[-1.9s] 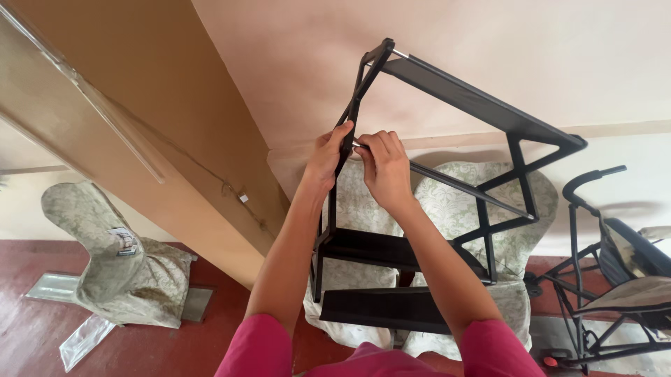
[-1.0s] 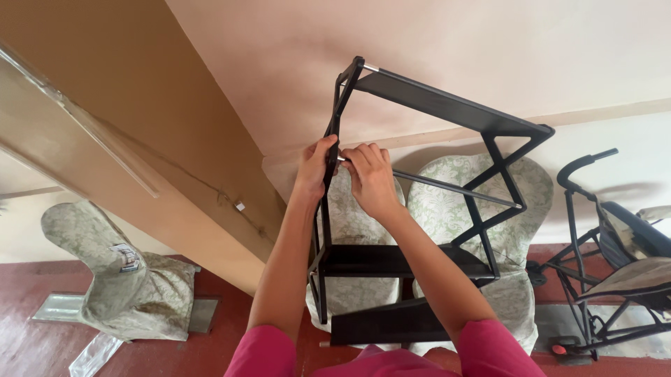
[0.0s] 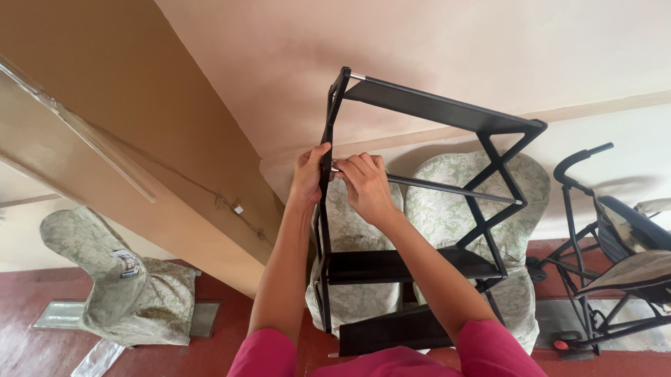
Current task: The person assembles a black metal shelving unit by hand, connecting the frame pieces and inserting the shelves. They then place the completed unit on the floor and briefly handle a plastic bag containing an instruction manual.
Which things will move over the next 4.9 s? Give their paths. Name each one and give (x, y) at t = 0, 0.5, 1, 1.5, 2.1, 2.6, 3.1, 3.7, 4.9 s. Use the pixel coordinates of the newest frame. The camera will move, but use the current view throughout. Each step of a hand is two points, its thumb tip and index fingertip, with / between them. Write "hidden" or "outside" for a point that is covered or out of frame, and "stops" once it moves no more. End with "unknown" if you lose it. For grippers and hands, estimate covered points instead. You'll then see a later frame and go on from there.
black folding shelf rack: (413, 212) (417, 209) (409, 216) (390, 206) (421, 206) (424, 215) (423, 213) (461, 225) (490, 250)
left hand: (326, 144)/(327, 156) (328, 150)/(330, 155) (323, 150)/(337, 155) (324, 152)/(328, 158) (324, 153)/(334, 148) (326, 155)/(338, 147) (331, 157)/(341, 149) (380, 152)/(390, 144) (468, 163)/(465, 170)
right hand: (341, 174)/(334, 164) (341, 176)/(336, 165) (339, 174)/(336, 166) (334, 177)/(332, 172) (336, 178)/(331, 167) (336, 182)/(333, 174) (342, 183)/(338, 175) (384, 180)/(382, 171) (464, 197)/(470, 193)

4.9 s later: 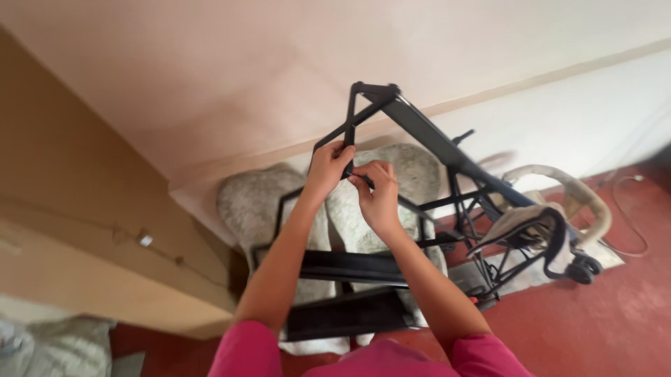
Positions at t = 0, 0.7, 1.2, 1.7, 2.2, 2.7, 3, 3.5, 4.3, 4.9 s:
black folding shelf rack: (383, 220) (299, 228) (314, 233) (336, 238) (347, 239) (346, 236) (348, 235) (346, 238) (343, 235) (331, 244)
left hand: (352, 148)/(353, 155) (337, 219)/(331, 217) (356, 224)/(345, 231) (385, 227)/(372, 236) (387, 216)/(380, 236) (387, 217)/(379, 238) (386, 218)/(379, 239) (388, 218)/(385, 229) (321, 257)/(319, 245) (329, 213)/(322, 220)
right hand: (351, 178)/(355, 173) (320, 241)/(321, 237) (341, 253)/(341, 248) (371, 255)/(371, 250) (376, 257)/(378, 253) (375, 255)/(377, 253) (376, 255)/(377, 253) (377, 257)/(379, 252) (308, 254)/(312, 250) (317, 237)/(316, 235)

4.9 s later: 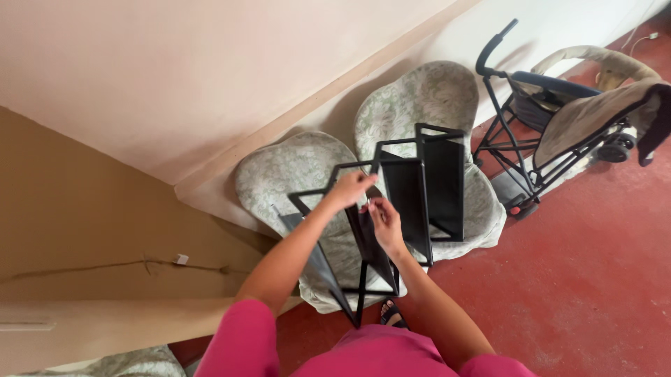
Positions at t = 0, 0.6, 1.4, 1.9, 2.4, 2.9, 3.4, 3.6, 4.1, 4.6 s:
black folding shelf rack: (386, 209) (437, 183) (421, 191) (407, 192) (386, 201) (379, 213) stops
left hand: (374, 177)/(365, 185) (355, 137)/(354, 156) (376, 165)/(376, 174) (396, 196)/(384, 203) (381, 218)/(367, 219) (371, 248)/(360, 245) (371, 253)/(359, 250) (368, 253)/(356, 250) (364, 253)/(356, 245) (373, 249)/(363, 246)
right hand: (371, 206)/(368, 204) (372, 163)/(370, 161) (385, 184)/(385, 183) (396, 207)/(397, 206) (379, 224)/(379, 222) (371, 252)/(371, 252) (368, 256)/(367, 255) (367, 256)/(366, 255) (364, 256)/(364, 260) (363, 256)/(360, 258)

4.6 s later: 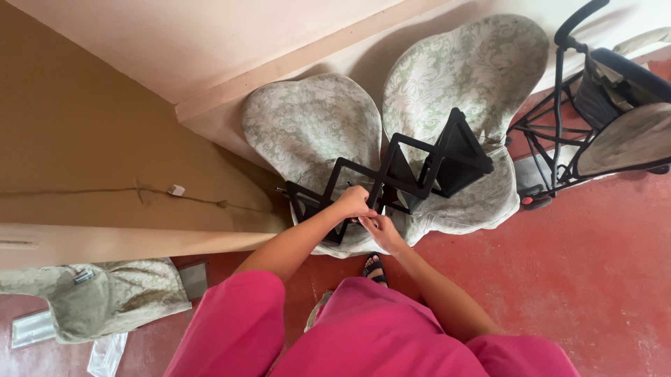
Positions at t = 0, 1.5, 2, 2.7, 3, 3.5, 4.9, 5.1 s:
black folding shelf rack: (386, 178) (387, 190) (442, 209) (450, 250) (393, 214) (377, 201) (432, 204) (456, 200)
left hand: (374, 214)/(364, 208) (341, 171)/(348, 156) (398, 201)/(411, 170) (451, 271)/(448, 261) (428, 239)/(419, 235) (402, 206)/(398, 207) (393, 141)/(390, 129) (390, 128)/(387, 112)
right hand: (362, 219)/(358, 220) (397, 197)/(387, 201) (492, 163)/(480, 173) (479, 217)/(496, 205) (422, 183)/(420, 169) (441, 210)/(443, 207) (408, 152)/(406, 149) (409, 143)/(406, 139)

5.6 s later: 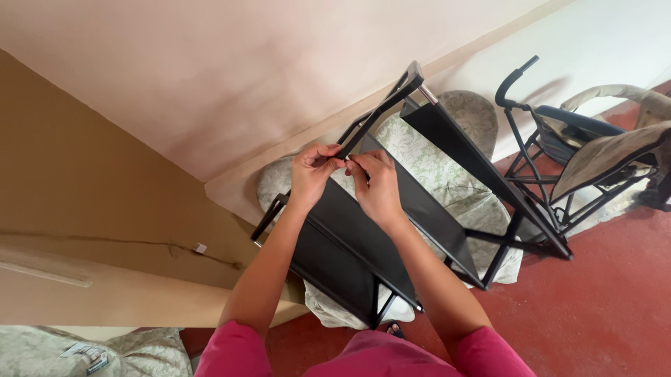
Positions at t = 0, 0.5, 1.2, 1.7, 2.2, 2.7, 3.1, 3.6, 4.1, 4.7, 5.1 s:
black folding shelf rack: (398, 209) (406, 213) (406, 216) (407, 218) (415, 205) (412, 205) (414, 204) (385, 189) (361, 214) (361, 229) (357, 230)
left hand: (339, 159)/(334, 153) (340, 159)/(335, 154) (342, 160)/(338, 154) (344, 160)/(340, 156) (337, 130)/(338, 128) (338, 136)/(334, 135) (342, 134)/(339, 135) (353, 148)/(350, 149) (375, 232)/(378, 210) (368, 255)/(377, 241) (371, 260)/(375, 247)
right hand: (349, 164)/(348, 166) (350, 165)/(348, 166) (351, 166)/(350, 165) (353, 165)/(351, 163) (348, 143)/(344, 136) (350, 145)/(345, 136) (350, 143)/(346, 136) (357, 158)/(359, 155) (375, 236)/(375, 234) (369, 260)/(370, 254) (370, 267)/(372, 260)

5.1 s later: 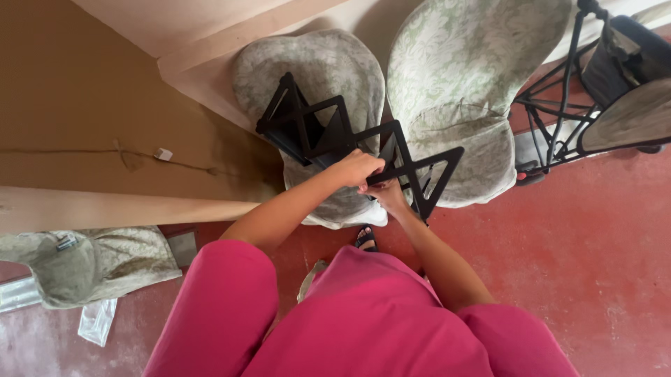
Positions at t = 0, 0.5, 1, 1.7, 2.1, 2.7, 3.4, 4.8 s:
black folding shelf rack: (354, 149) (354, 150) (355, 147) (357, 150) (353, 150) (357, 147) (356, 143) (371, 163)
left hand: (365, 185)/(373, 173) (364, 188)/(374, 173) (367, 190)/(379, 173) (367, 192)/(377, 177) (364, 173)/(354, 164) (369, 174)/(367, 176) (371, 177)/(368, 176) (402, 170)/(429, 153)
right hand: (361, 191)/(365, 183) (370, 188)/(366, 183) (372, 180)/(372, 178) (373, 184)/(377, 182) (362, 185)/(371, 176) (369, 188)/(370, 188) (365, 187)/(369, 181) (423, 184)/(424, 177)

